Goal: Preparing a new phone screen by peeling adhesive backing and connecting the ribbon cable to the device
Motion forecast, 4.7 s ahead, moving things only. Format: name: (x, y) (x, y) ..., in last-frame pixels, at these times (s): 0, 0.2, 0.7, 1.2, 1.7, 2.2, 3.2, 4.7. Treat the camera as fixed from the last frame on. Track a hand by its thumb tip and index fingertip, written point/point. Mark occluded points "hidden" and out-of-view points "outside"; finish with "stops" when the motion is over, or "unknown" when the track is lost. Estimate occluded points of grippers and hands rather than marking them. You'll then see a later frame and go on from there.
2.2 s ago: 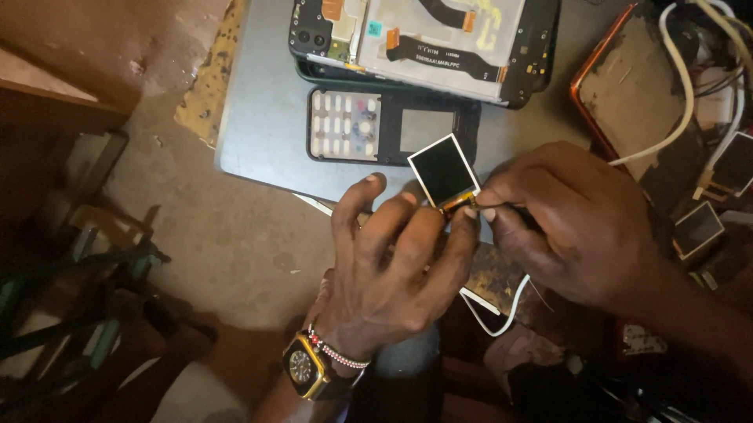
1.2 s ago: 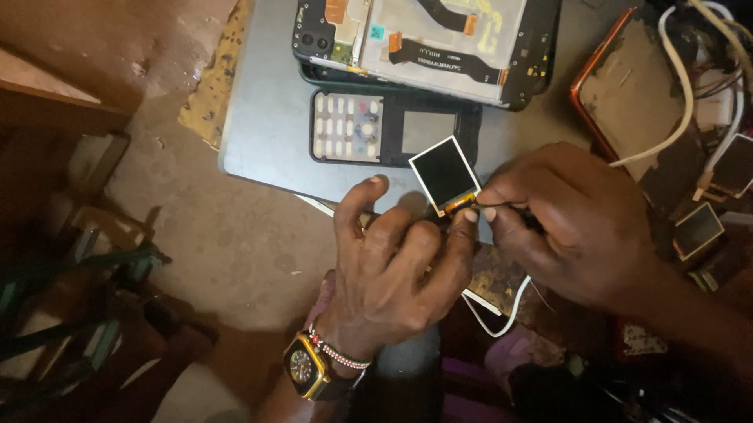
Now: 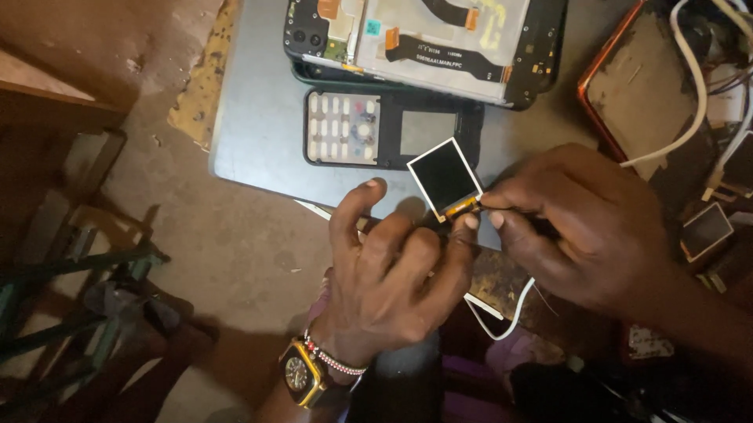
left hand: (462, 229)/(468, 223) (461, 234)/(468, 222) (463, 226)/(470, 220) (457, 226)/(471, 214) (455, 224)/(468, 214) (457, 229)/(467, 215) (454, 232)/(469, 212) (441, 239)/(468, 213)

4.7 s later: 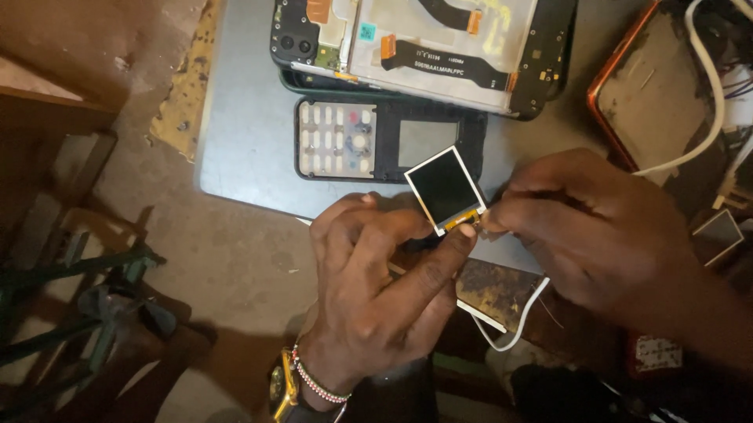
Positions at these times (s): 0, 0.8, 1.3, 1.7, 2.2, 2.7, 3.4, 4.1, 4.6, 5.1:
left hand: (443, 260)/(471, 234) (440, 245)/(465, 232) (439, 244)/(463, 233) (438, 252)/(466, 234) (439, 247)/(463, 235) (442, 245)/(464, 234) (443, 248)/(466, 235) (445, 245)/(466, 236) (446, 245)/(465, 235) (458, 245)/(467, 239)
right hand: (506, 213)/(491, 222) (511, 220)/(496, 221) (508, 228)/(504, 226) (511, 228)/(502, 227) (509, 233)/(504, 229) (507, 229)/(515, 240) (515, 232)/(499, 227) (516, 229)/(498, 222) (512, 231)/(496, 224) (532, 219)/(505, 213)

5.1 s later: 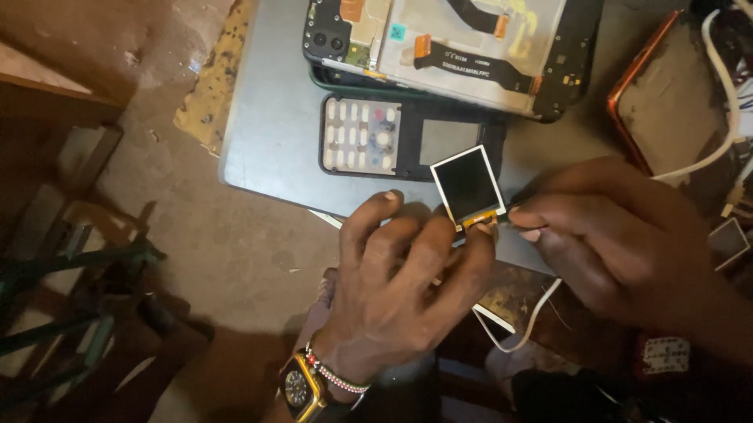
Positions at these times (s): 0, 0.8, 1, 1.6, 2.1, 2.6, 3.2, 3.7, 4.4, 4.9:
left hand: (476, 239)/(484, 234) (476, 245)/(482, 235) (481, 247)/(481, 241) (480, 248)/(488, 237) (486, 254)/(495, 233) (484, 256)/(490, 235) stops
right hand: (545, 217)/(519, 211) (521, 223)/(514, 212) (525, 219)/(515, 214) (524, 221)/(511, 216) (519, 220)/(513, 219) (520, 218)/(508, 222) (517, 215)/(505, 226) (521, 215)/(505, 220) (518, 214)/(508, 223) (525, 213)/(505, 222)

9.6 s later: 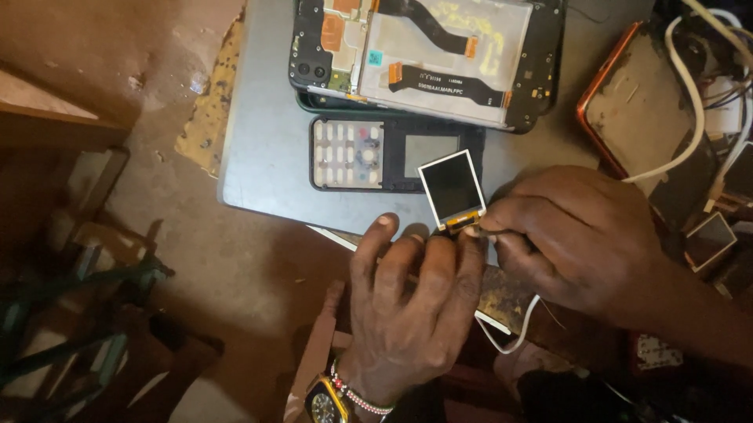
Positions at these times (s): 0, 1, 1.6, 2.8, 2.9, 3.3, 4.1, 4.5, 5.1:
small thin metal blade: (488, 231) (489, 233) (490, 230) (509, 240) (510, 240) (519, 239) (510, 241) (500, 240) (497, 239)
left hand: (465, 257)/(472, 233) (465, 258)/(473, 235) (467, 257)/(474, 233) (468, 257)/(463, 249) (453, 271)/(448, 250) (451, 260)/(438, 243) (439, 258)/(432, 234) (451, 261)/(439, 233) (448, 250)/(444, 217)
right hand: (501, 216)/(488, 224) (501, 221)/(488, 226) (501, 215)/(490, 225) (523, 237)/(512, 232) (520, 239)/(511, 232) (534, 241)/(520, 229) (523, 244)/(510, 231) (518, 245)/(498, 234) (517, 242)/(497, 231)

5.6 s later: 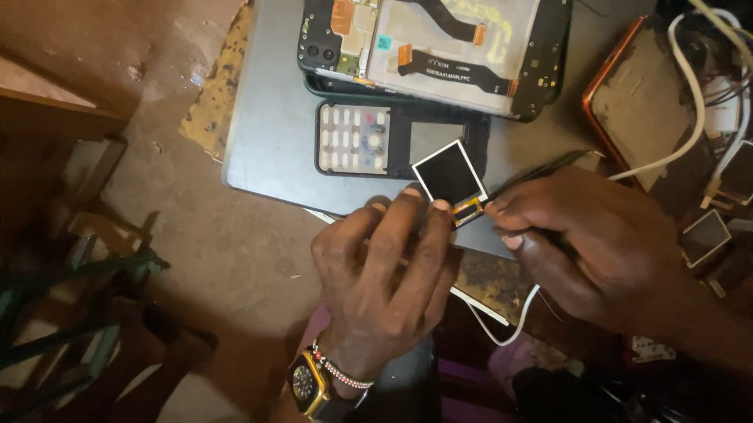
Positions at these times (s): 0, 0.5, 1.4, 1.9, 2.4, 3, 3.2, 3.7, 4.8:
small white-framed LCD screen with orange ribbon: (449, 176) (455, 198) (453, 200) (452, 198) (445, 202) (445, 210) (446, 209) (438, 204) (430, 196)
black tweezers: (525, 180) (525, 180) (525, 180) (525, 180) (523, 201) (519, 200) (520, 194) (511, 188) (506, 191)
black keypad phone front housing: (402, 140) (402, 140) (402, 132) (402, 110) stops
opened smartphone with exposed flex cables: (432, 47) (432, 47) (437, 41) (446, 29) stops
dark green phone back cover: (361, 94) (361, 94) (362, 82) (365, 53) stops
small thin metal blade: (504, 231) (513, 230) (494, 253) (493, 249) (513, 256) (513, 257) (507, 254) (504, 244) (490, 258)
left hand: (449, 229)/(443, 207) (459, 244)/(453, 234) (411, 232)/(419, 181) (421, 227)/(425, 172) (438, 244)/(447, 201) (442, 245)/(454, 203) (442, 242)/(454, 200) (438, 243)/(451, 199) (434, 224)/(435, 193)
right hand: (518, 234)/(499, 220) (526, 227)/(513, 212) (505, 250)/(493, 242) (503, 246)/(493, 240) (515, 251)/(512, 241) (518, 251)/(511, 241) (515, 250)/(504, 240) (517, 241)/(494, 224) (501, 257)/(485, 249)

